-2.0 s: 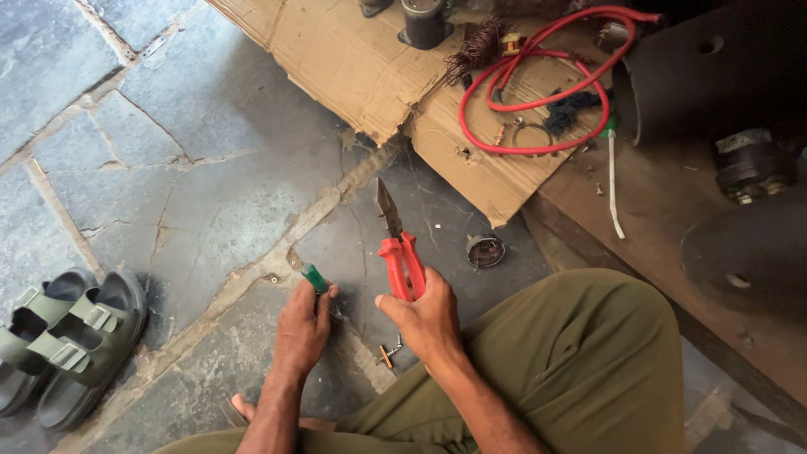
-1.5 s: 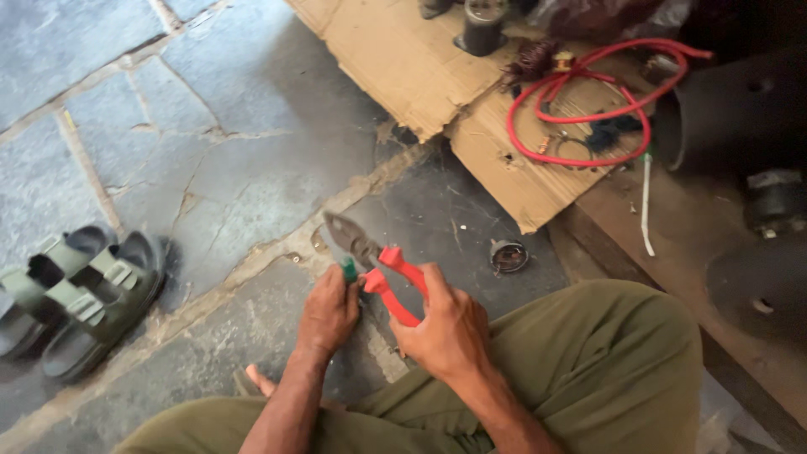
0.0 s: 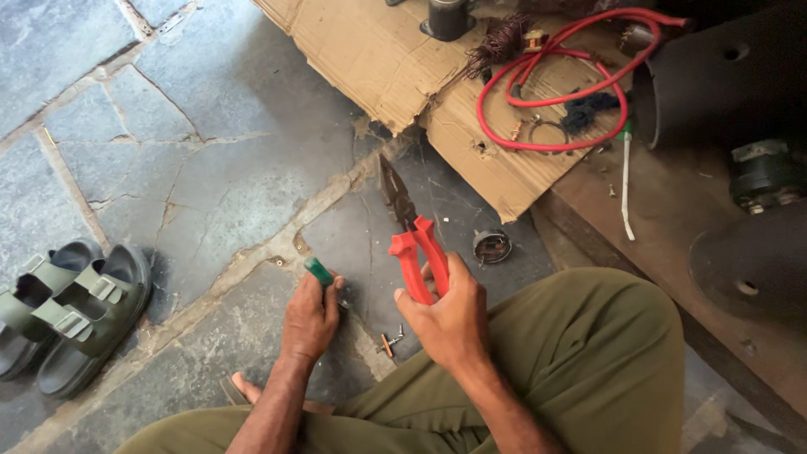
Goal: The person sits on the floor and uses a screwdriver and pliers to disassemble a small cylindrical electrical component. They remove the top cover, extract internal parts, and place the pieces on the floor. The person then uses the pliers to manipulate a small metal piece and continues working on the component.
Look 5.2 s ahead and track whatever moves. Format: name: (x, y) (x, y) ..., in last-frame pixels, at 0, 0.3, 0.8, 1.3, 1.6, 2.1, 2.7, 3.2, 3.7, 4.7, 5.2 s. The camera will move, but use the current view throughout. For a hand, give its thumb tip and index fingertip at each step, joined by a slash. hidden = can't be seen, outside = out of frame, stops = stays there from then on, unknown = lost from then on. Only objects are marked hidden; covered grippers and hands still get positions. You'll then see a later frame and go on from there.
red-handled pliers: (411, 235) (366, 260) (616, 337) (441, 221) (447, 217) (427, 236) (438, 219) (415, 231) (552, 269) (417, 242) (375, 272)
green-handled screwdriver: (325, 279) (332, 281) (341, 280) (346, 258) (347, 252) (346, 242) (350, 257) (357, 262) (362, 262) (347, 262) (355, 274)
left hand: (338, 281)/(332, 277) (340, 285)/(332, 280) (344, 288)/(337, 281) (352, 269)/(338, 270) (351, 268)/(338, 272) (353, 258)/(344, 256) (360, 262)/(351, 264) (364, 269)/(352, 266) (365, 277)/(354, 273) stops
right hand: (399, 290)/(426, 278) (386, 310)/(409, 282) (414, 296)/(428, 280) (429, 270)/(437, 247) (438, 271)/(436, 227) (413, 292)/(433, 278) (418, 278)/(444, 272) (409, 285)/(439, 275) (450, 292)/(493, 264) (418, 294)/(443, 286) (405, 314)/(426, 290)

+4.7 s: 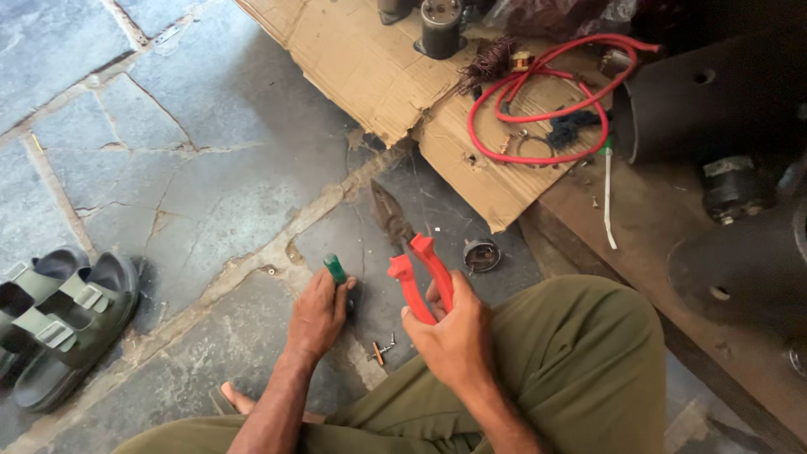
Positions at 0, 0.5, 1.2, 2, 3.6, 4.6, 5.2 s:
red-handled pliers: (409, 256) (369, 285) (414, 291) (379, 265) (367, 289) (394, 279) (362, 300)
green-handled screwdriver: (339, 275) (346, 287) (341, 280) (340, 278) (340, 283) (340, 292) (342, 292)
right hand: (409, 307)/(433, 299) (397, 326)/(417, 302) (390, 321)/(422, 296) (396, 323)/(418, 303) (394, 341)/(412, 318) (395, 322)/(421, 258) (381, 350)/(397, 301)

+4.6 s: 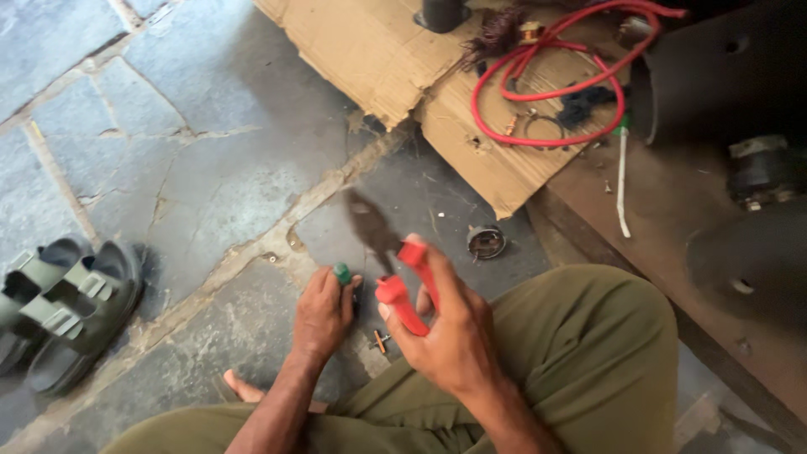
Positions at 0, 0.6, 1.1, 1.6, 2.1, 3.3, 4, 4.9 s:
red-handled pliers: (393, 267) (363, 287) (450, 232) (374, 271) (538, 264) (376, 269) (406, 255) (413, 252)
green-handled screwdriver: (344, 277) (346, 278) (334, 271) (346, 280) (328, 272) (351, 274) (349, 268) (344, 274)
right hand: (395, 312)/(422, 246) (382, 339)/(399, 289) (425, 288)/(450, 246) (392, 317)/(413, 275) (438, 290)/(490, 257) (391, 319)/(414, 280) (404, 315)/(422, 287) (405, 306)/(434, 279)

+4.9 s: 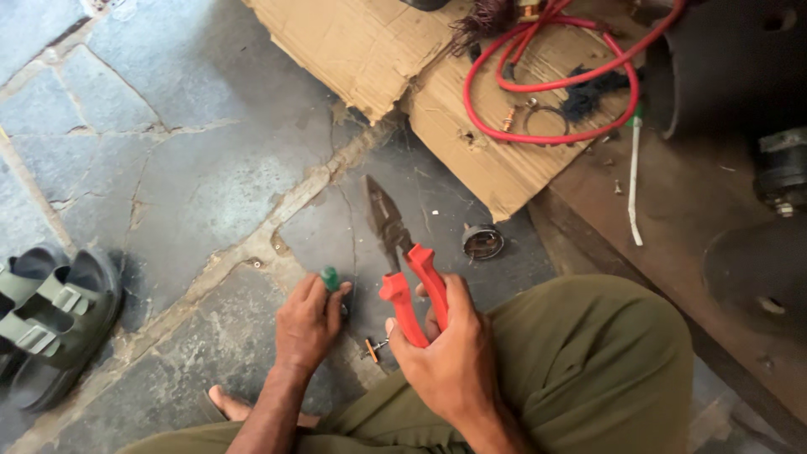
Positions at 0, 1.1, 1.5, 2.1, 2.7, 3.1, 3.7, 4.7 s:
red-handled pliers: (403, 265) (428, 253) (400, 260) (374, 302) (417, 252) (419, 249) (347, 290) (375, 260)
green-handled screwdriver: (333, 282) (313, 276) (319, 282) (326, 281) (317, 278) (314, 282) (325, 282) (262, 259)
left hand: (343, 287)/(333, 285) (324, 283)/(319, 281) (335, 285)/(327, 285) (335, 285)/(325, 283) (328, 283)/(321, 283) (329, 285)/(322, 283) (335, 290)/(322, 291) (274, 258)/(283, 266)
right hand: (396, 326)/(428, 295) (405, 318)/(422, 278) (394, 324)/(423, 300) (350, 334)/(393, 267) (393, 312)/(420, 288) (393, 314)/(411, 285) (366, 333)/(395, 287) (383, 313)/(417, 283)

